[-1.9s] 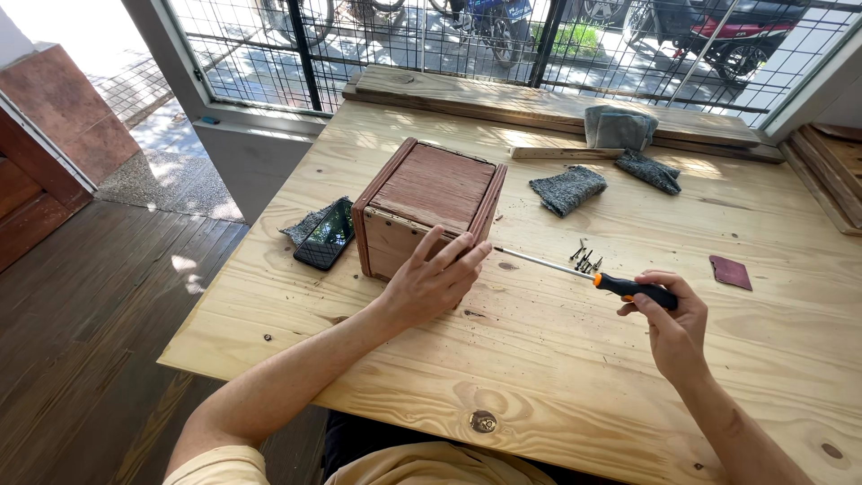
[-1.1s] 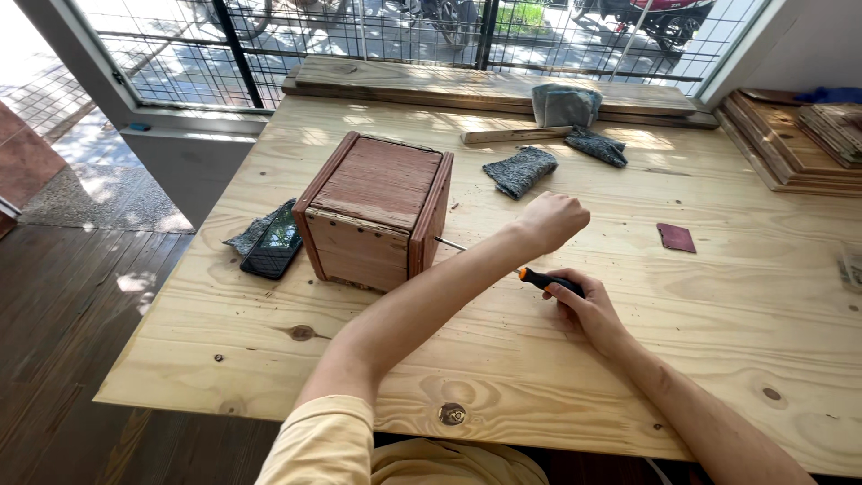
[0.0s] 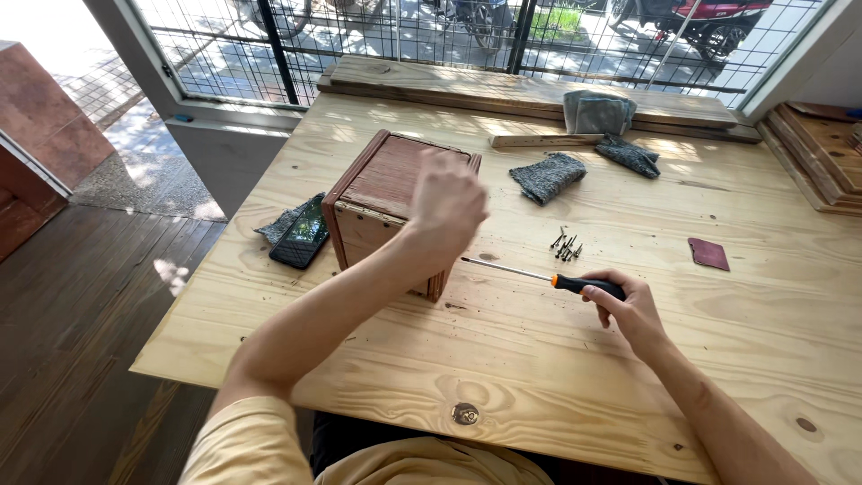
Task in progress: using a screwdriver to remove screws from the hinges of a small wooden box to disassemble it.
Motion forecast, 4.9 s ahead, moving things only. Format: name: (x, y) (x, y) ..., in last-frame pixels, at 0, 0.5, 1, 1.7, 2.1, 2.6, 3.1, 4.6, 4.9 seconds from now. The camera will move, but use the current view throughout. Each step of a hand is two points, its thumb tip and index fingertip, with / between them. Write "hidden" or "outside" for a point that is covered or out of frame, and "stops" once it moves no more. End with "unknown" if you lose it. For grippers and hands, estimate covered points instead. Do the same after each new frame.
reddish wooden box: (396, 209) (396, 209) (396, 209) (396, 209) (396, 209) (402, 214) (461, 251) (427, 238) (413, 219)
reddish square wooden panel: (462, 216) (491, 212) (579, 165) (569, 191) (551, 194) stops
black and orange screwdriver: (556, 280) (542, 298) (539, 301) (540, 303) (542, 301) (540, 302) (570, 296) (540, 317) (550, 311)
left hand: (476, 218)/(464, 199) (479, 261)/(492, 225) (562, 156)/(548, 143) (530, 195)/(516, 155) (565, 241)/(570, 207) (395, 217)/(356, 182) (416, 296)/(460, 220) (411, 305)/(403, 202) (457, 275)/(411, 194)
right hand: (588, 290)/(583, 279) (568, 320)/(569, 300) (563, 325)/(564, 303) (561, 324)/(565, 311) (562, 321)/(565, 311) (563, 322)/(566, 315) (590, 317)/(591, 317) (559, 331)/(556, 309) (569, 322)/(566, 307)

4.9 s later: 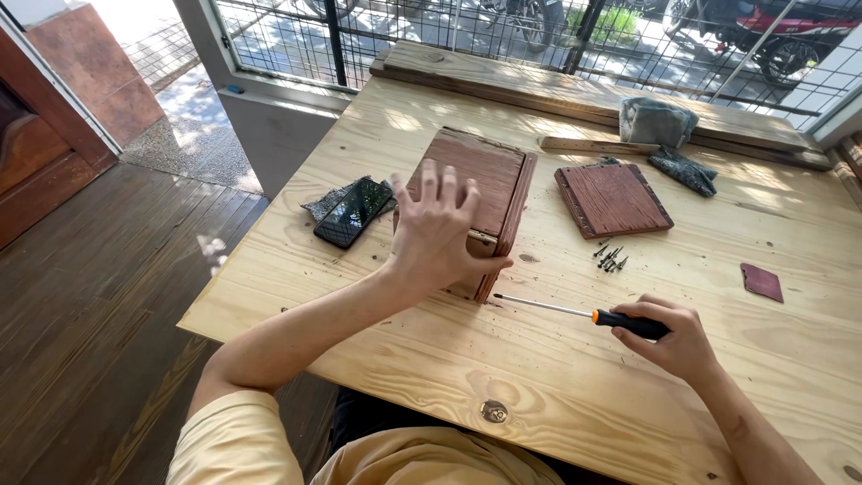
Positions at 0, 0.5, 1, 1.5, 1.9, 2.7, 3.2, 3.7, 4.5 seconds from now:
reddish wooden box: (466, 209) (465, 206) (462, 202) (460, 202) (462, 201) (458, 194) stops
black and orange screwdriver: (597, 317) (595, 318) (593, 317) (588, 317) (591, 308) (585, 298) stops
left hand: (513, 268)/(475, 182) (517, 271)/(500, 219) (516, 260)/(505, 212) (514, 259)/(504, 211) (512, 258)/(505, 210) (503, 251)/(497, 202) stops
right hand: (616, 330)/(615, 315) (613, 328)/(610, 316) (616, 328)/(606, 318) (610, 328)/(599, 320) (625, 312)/(617, 292) (620, 316)/(633, 278) (637, 297)/(629, 281) stops

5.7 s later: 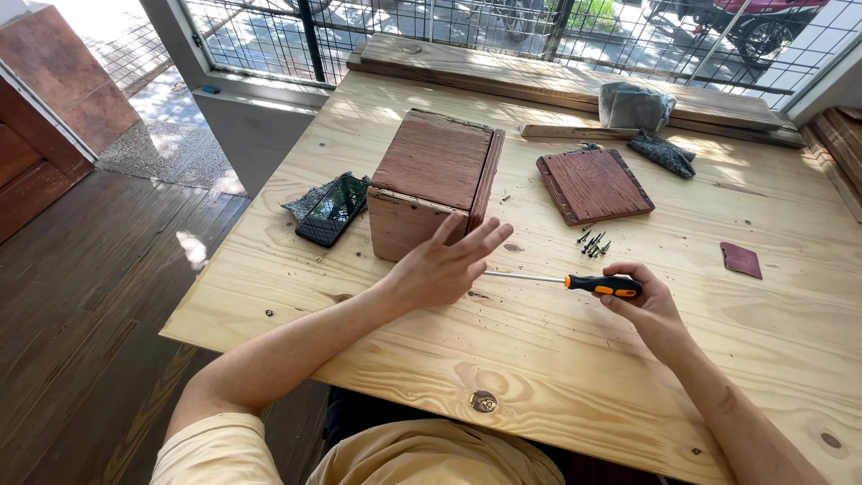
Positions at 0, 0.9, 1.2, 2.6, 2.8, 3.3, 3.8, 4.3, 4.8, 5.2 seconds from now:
black and orange screwdriver: (570, 282) (572, 293) (575, 300) (578, 280) (575, 281) (573, 285) (571, 290) (578, 288) stops
left hand: (478, 267)/(479, 259) (475, 271)/(471, 269) (512, 276)/(508, 281) (478, 245)/(484, 211) (464, 248)/(475, 206) (460, 252)/(475, 206) (469, 246)/(479, 212) (459, 236)/(434, 187) (474, 246)/(441, 204) (475, 251)/(465, 216)
right hand: (604, 298)/(608, 272) (604, 307)/(604, 276) (603, 316)/(595, 295) (613, 292)/(608, 274) (610, 292)/(604, 276) (610, 292)/(602, 281) (610, 291)/(597, 286) (614, 296)/(611, 285) (623, 292)/(618, 286) (615, 298)/(615, 286)

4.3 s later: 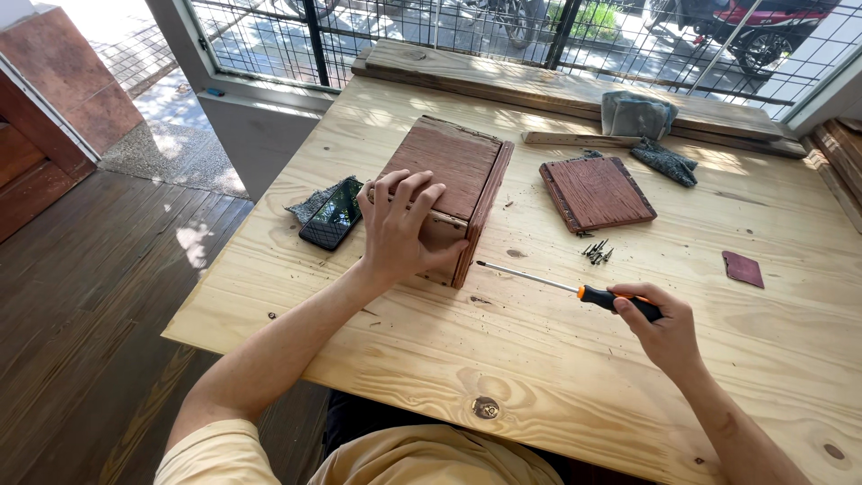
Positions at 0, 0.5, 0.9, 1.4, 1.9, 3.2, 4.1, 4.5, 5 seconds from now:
left hand: (466, 239)/(442, 189) (482, 249)/(449, 207) (482, 254)/(473, 219) (478, 254)/(470, 227) (471, 258)/(473, 225) stops
right hand: (619, 301)/(615, 290) (628, 297)/(623, 291) (620, 303)/(620, 291) (620, 304)/(620, 294) (616, 295)/(604, 295) (630, 301)/(633, 279) (648, 294)/(642, 276) stops

